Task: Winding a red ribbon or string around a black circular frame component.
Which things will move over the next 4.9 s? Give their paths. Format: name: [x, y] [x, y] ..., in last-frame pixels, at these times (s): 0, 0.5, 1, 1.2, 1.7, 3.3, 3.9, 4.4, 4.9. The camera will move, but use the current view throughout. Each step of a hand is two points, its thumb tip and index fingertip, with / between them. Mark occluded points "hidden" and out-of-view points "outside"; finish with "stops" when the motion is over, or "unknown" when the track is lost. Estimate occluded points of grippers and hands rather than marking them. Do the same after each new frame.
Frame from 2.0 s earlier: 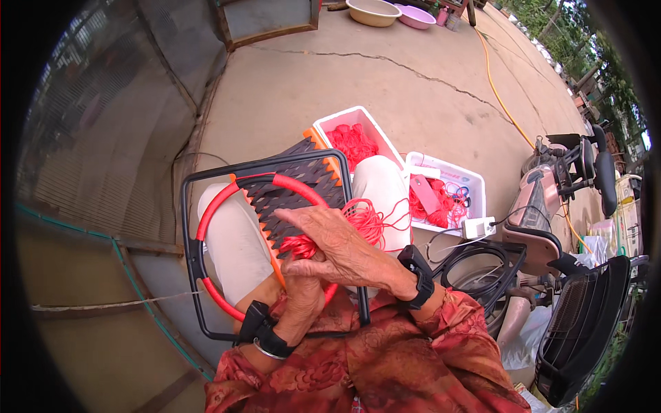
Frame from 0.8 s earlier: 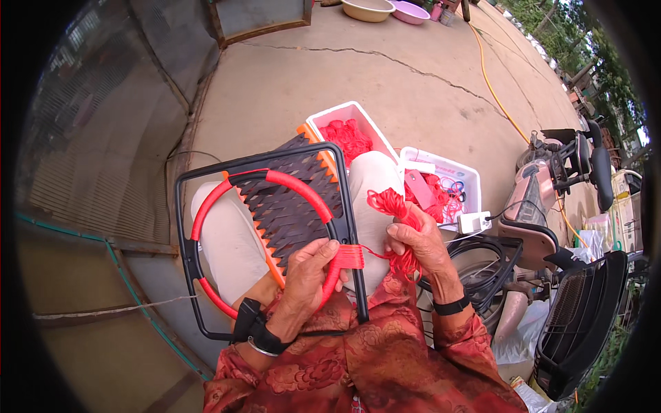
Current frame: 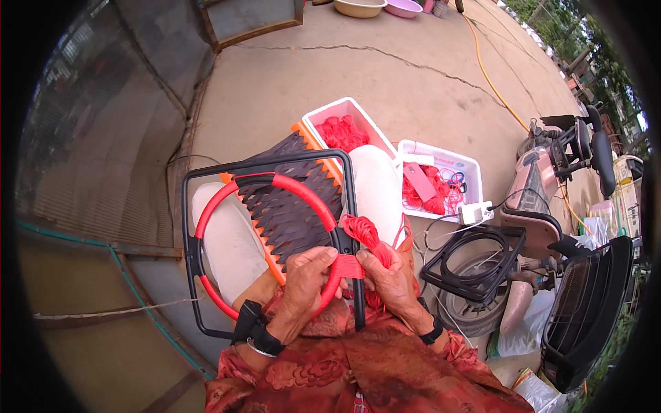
black frame with red-wrapped ring: [270, 246] [274, 244] [273, 241] [272, 241] [273, 233] [266, 240] stops
bundle of red cord: [373, 244] [378, 249] [377, 241] [399, 228] [356, 228] [302, 238] [382, 210] [424, 230] [441, 225]
left hand: [331, 248]/[343, 255] [335, 256]/[346, 265] [335, 247]/[346, 257] [336, 247]/[345, 255] [328, 246]/[342, 253] [327, 254]/[336, 251] [328, 245]/[308, 217] [334, 248]/[337, 241] [316, 242]/[312, 227]
right hand: [361, 252]/[360, 261] [363, 260]/[363, 266] [364, 251]/[361, 253] [395, 235]/[397, 227] [356, 237]/[353, 229] [309, 245]/[297, 222] [400, 153]/[385, 151] [414, 195]/[411, 190] [435, 192]/[435, 193]

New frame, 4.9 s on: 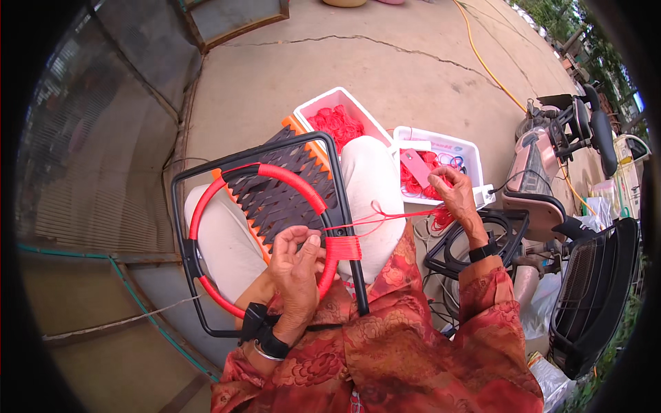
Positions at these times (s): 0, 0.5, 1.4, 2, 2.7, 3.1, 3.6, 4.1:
bundle of red cord: [442, 212] [388, 238] [402, 272] [339, 210] [337, 220] [334, 218] [313, 227] [279, 242]
left hand: [313, 237]/[308, 222] [320, 238]/[320, 230] [329, 249]/[329, 253] [322, 237]/[329, 232] [302, 224]/[333, 230] [301, 224]/[333, 229] [291, 232]/[322, 231] [288, 249]/[319, 248]
right hand: [433, 179]/[434, 179] [380, 223]/[375, 226] [386, 266]/[402, 280] [274, 248]/[273, 188] [386, 232]/[382, 229] [373, 236]/[370, 229] [496, 187]/[501, 161] [372, 210]/[365, 208]

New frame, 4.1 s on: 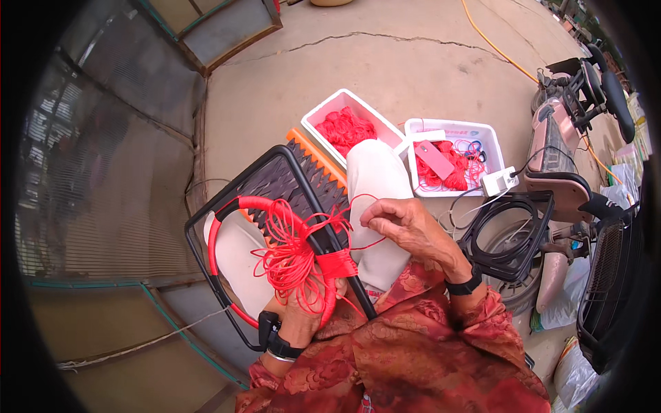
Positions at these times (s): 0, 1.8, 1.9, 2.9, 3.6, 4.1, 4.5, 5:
black frame with red-wrapped ring: [273, 256] [267, 257] [266, 259] [239, 260] [260, 263] [264, 261] stops
bundle of red cord: [290, 258] [453, 203] [458, 209] [516, 289] [486, 224] [399, 208] [391, 216] [411, 227]
left hand: [299, 264]/[331, 260] [307, 244]/[329, 243] [303, 244]/[327, 243] [296, 260]/[322, 260] [297, 245]/[319, 244] [315, 247]/[328, 254] [332, 254]/[335, 250] [325, 246]/[335, 251]
right hand: [377, 217]/[370, 216] [468, 175]/[458, 192] [469, 194]/[460, 205] [525, 317]/[520, 284] [506, 214]/[497, 224] [378, 228]/[372, 202] [360, 231]/[374, 240] [390, 251]/[393, 239]

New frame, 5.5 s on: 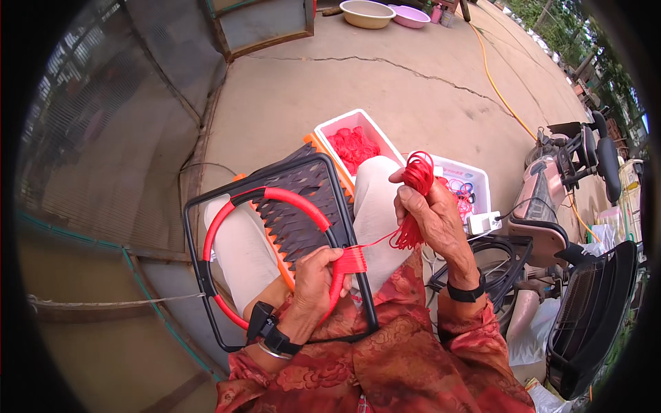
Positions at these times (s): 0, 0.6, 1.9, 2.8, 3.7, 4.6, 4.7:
black frame with red-wrapped ring: [272, 255] [273, 256] [274, 255] [273, 253] [273, 255] [289, 246] [280, 249]
bundle of red cord: [415, 196] [379, 241] [331, 219] [350, 248] [308, 243] [399, 234] [444, 226]
left hand: [336, 249]/[341, 258] [332, 251]/[341, 255] [337, 251]/[343, 247] [331, 252]/[334, 244] [307, 248]/[317, 240] [314, 243]/[326, 248] [315, 243]/[324, 243]
right hand: [402, 190]/[394, 183] [359, 245]/[364, 252] [343, 228]/[339, 203] [386, 218]/[381, 210] [322, 256]/[305, 230] [410, 226]/[405, 222] [436, 210]/[432, 207]

